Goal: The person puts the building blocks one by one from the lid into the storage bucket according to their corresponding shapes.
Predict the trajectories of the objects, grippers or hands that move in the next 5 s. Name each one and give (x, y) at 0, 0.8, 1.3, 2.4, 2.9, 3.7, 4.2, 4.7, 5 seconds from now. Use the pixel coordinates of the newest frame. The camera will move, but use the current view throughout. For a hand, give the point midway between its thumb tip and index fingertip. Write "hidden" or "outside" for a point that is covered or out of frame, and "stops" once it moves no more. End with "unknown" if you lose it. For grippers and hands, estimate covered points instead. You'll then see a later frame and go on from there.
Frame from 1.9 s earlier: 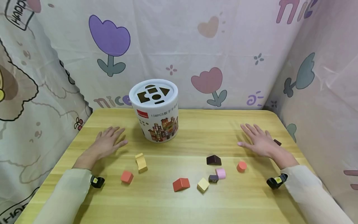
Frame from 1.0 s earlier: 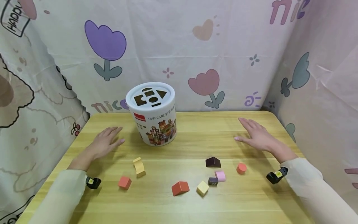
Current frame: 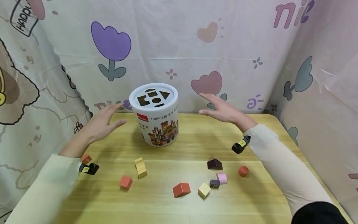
white shape-sorter bucket: (156, 116) (156, 116) (158, 114) (170, 122) (178, 126) (190, 136) (190, 133) stops
left hand: (120, 112) (129, 103) (134, 99) (146, 104) (155, 108) (168, 115) stops
right hand: (196, 102) (170, 93) (169, 91) (184, 104) (196, 111) (211, 123) (213, 119) (213, 118) (222, 118)

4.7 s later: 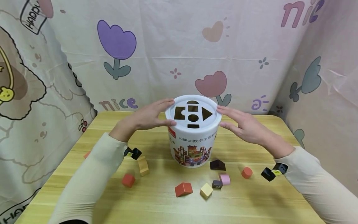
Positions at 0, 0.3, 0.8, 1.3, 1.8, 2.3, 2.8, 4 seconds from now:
flat dark brown rectangular block: (282, 149) (282, 149) (282, 149) (282, 149) (282, 149) (282, 149) (274, 140) (230, 110)
right hand: (217, 118) (226, 118) (253, 124) (274, 137) (280, 147) (280, 148) (272, 138) (228, 110)

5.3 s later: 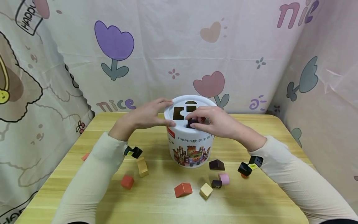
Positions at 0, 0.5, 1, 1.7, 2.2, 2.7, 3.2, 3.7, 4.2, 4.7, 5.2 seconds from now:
orange cylinder block: (244, 174) (244, 174) (244, 174) (244, 174) (244, 174) (246, 174) (243, 163) (237, 148) (228, 130) (213, 117) (196, 113)
right hand: (186, 123) (199, 120) (219, 124) (235, 150) (241, 167) (242, 174) (238, 164) (233, 147) (225, 129) (208, 116) (191, 111)

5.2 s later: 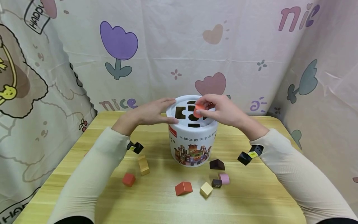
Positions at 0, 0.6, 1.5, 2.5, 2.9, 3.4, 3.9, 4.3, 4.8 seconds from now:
right hand: (193, 110) (187, 116) (195, 118) (219, 132) (221, 145) (219, 158) (216, 166) (214, 170) (214, 166)

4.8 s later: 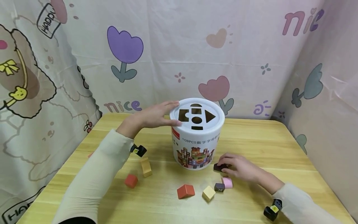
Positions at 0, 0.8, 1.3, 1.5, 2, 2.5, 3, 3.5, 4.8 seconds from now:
dark brown triangular block: (221, 167) (224, 162) (226, 163) (227, 161) (233, 147) (238, 129) (230, 114) (217, 109) hidden
right hand: (217, 169) (221, 161) (222, 163) (223, 161) (228, 145) (234, 126) (225, 109) (211, 105) (204, 105)

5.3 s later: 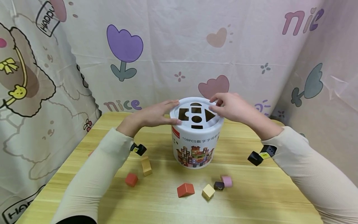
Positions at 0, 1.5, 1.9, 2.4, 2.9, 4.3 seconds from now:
right hand: (207, 105) (232, 151) (227, 172) (223, 186) (223, 185) (224, 183)

